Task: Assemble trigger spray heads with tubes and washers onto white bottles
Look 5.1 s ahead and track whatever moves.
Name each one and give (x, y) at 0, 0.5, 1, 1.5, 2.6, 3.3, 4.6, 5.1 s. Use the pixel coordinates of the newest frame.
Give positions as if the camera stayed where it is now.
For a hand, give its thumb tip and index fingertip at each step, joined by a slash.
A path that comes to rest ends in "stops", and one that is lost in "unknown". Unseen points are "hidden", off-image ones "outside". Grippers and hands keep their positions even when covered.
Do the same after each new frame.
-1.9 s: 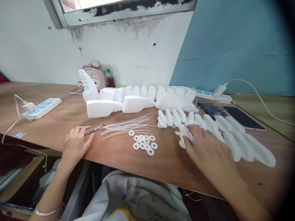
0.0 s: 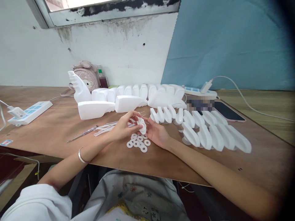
white trigger spray head: (142, 126) (141, 123) (140, 124) (141, 126) (140, 131) (142, 127) (140, 124) (135, 129)
white ring washer: (129, 125) (134, 125) (139, 125) (140, 125) (140, 129) (140, 126) (143, 122) (137, 128)
left hand: (142, 126)/(141, 118) (139, 126)/(139, 121) (140, 129)/(138, 127) (141, 130)/(136, 126) (141, 137)/(138, 133) (142, 131)/(140, 125) (114, 133)/(112, 133) (121, 104)/(121, 105)
right hand: (148, 119)/(141, 118) (142, 127)/(139, 117) (144, 126)/(137, 121) (142, 132)/(142, 120) (141, 136)/(139, 134) (144, 132)/(145, 123) (142, 129)/(145, 119) (137, 134)/(139, 125)

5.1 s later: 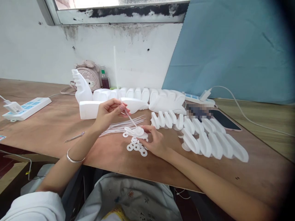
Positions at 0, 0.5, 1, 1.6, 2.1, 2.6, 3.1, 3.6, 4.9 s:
white trigger spray head: (137, 132) (137, 132) (136, 133) (135, 134) (137, 135) (134, 135) (144, 127) (154, 125) (158, 124)
white plastic bottle: (83, 89) (83, 89) (83, 89) (83, 89) (83, 89) (83, 89) (83, 90) (79, 86) (117, 98)
thin white dip tube: (126, 112) (127, 106) (125, 96) (136, 113) (141, 111) (139, 108) (122, 92) (132, 90) (149, 119)
left hand: (126, 106)/(125, 107) (131, 112)/(131, 112) (137, 124)/(134, 118) (141, 128)/(136, 126) (140, 127)/(138, 126) (140, 131)/(139, 126) (81, 88)/(73, 81) (82, 96)/(75, 89) (112, 101)/(116, 91)
right hand: (138, 138)/(142, 129) (139, 137)/(142, 128) (139, 138)/(140, 129) (138, 138)/(137, 129) (138, 138)/(137, 130) (138, 137)/(137, 129) (144, 131)/(146, 120) (155, 127)/(155, 115) (160, 127)/(159, 120)

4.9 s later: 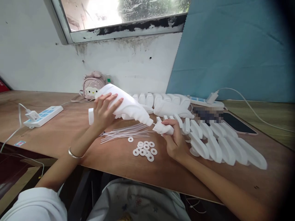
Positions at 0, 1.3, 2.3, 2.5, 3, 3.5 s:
white trigger spray head: (163, 128) (161, 139) (165, 136) (162, 131) (159, 141) (39, 70)
white plastic bottle: (123, 104) (125, 111) (123, 110) (121, 109) (114, 117) (54, 115)
left hand: (118, 107)/(122, 99) (121, 116)/(122, 110) (120, 115)/(117, 109) (120, 115)/(117, 109) (143, 129)/(154, 125) (65, 92)/(61, 84)
right hand: (165, 131)/(164, 124) (155, 131)/(154, 139) (158, 139)/(159, 147) (160, 133)/(158, 151) (154, 145)/(152, 157) (148, 155)/(147, 160)

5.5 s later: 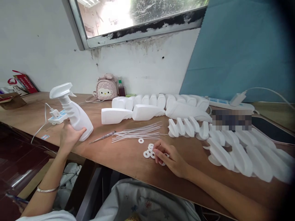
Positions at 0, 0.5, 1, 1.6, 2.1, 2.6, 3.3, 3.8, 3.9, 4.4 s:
white trigger spray head: (62, 91) (89, 78) (92, 78) stops
white plastic bottle: (78, 119) (96, 98) stops
white trigger spray head: (173, 128) (173, 128) (173, 128) (173, 128) (174, 123) (164, 119) (155, 119) (155, 118) (157, 117) (162, 123)
white ring washer: (141, 141) (141, 141) (141, 141) (141, 141) (146, 142) (152, 145) hidden hidden hidden (159, 136)
left hand: (84, 126)/(71, 118) (100, 106)/(92, 102) (99, 115)/(94, 114) (138, 130)/(139, 128) (153, 147)/(154, 146) (153, 140)/(152, 143) (153, 134)/(153, 133) (156, 129)/(155, 129) (159, 128)/(157, 128) (159, 137)/(158, 133)
right hand: (154, 149)/(155, 153) (155, 148)/(155, 150) (167, 137)/(165, 136) (171, 134)/(169, 129) (172, 132)/(172, 128) (167, 133)/(167, 131) (162, 130)/(161, 132) (162, 130)/(158, 133) (164, 128)/(160, 133) (167, 139)/(163, 129)

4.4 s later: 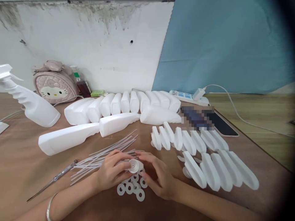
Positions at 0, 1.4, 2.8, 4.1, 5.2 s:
right hand: (143, 172)/(137, 160) (137, 178)/(134, 170) (139, 172)/(133, 173) (143, 156)/(142, 157) (162, 154)/(154, 143)

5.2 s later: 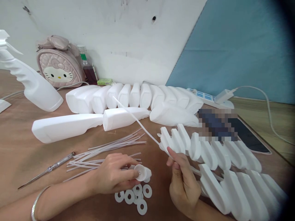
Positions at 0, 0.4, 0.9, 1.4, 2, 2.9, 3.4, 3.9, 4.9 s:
white trigger spray head: (142, 173) (145, 169) (144, 167) (144, 167) (147, 161) (145, 166) (146, 167) (146, 160) (161, 181)
white ring washer: (140, 173) (143, 168) (144, 167) (144, 166) (146, 160) hidden hidden hidden hidden
thin white dip tube: (147, 131) (211, 145) (209, 150) (202, 156) (216, 155) (215, 142) (229, 149) (145, 102) (107, 132)
white plastic bottle: (65, 127) (65, 127) (65, 127) (65, 127) (65, 127) (65, 127) (65, 127) (65, 127) (14, 126)
left hand: (138, 181)/(137, 176) (137, 175)/(141, 172) (138, 175)/(144, 169) (139, 174)/(143, 168) (139, 167)/(143, 163) (140, 174)/(147, 164) (140, 174)/(146, 166) (139, 172)/(140, 158) outside
right hand: (177, 164)/(169, 151) (177, 163)/(171, 161) (159, 163)/(163, 163) (156, 162)/(153, 163) (161, 162)/(155, 161) (152, 162)/(149, 164) (151, 163)/(149, 169) (145, 169)/(148, 152) (165, 185)/(163, 174)

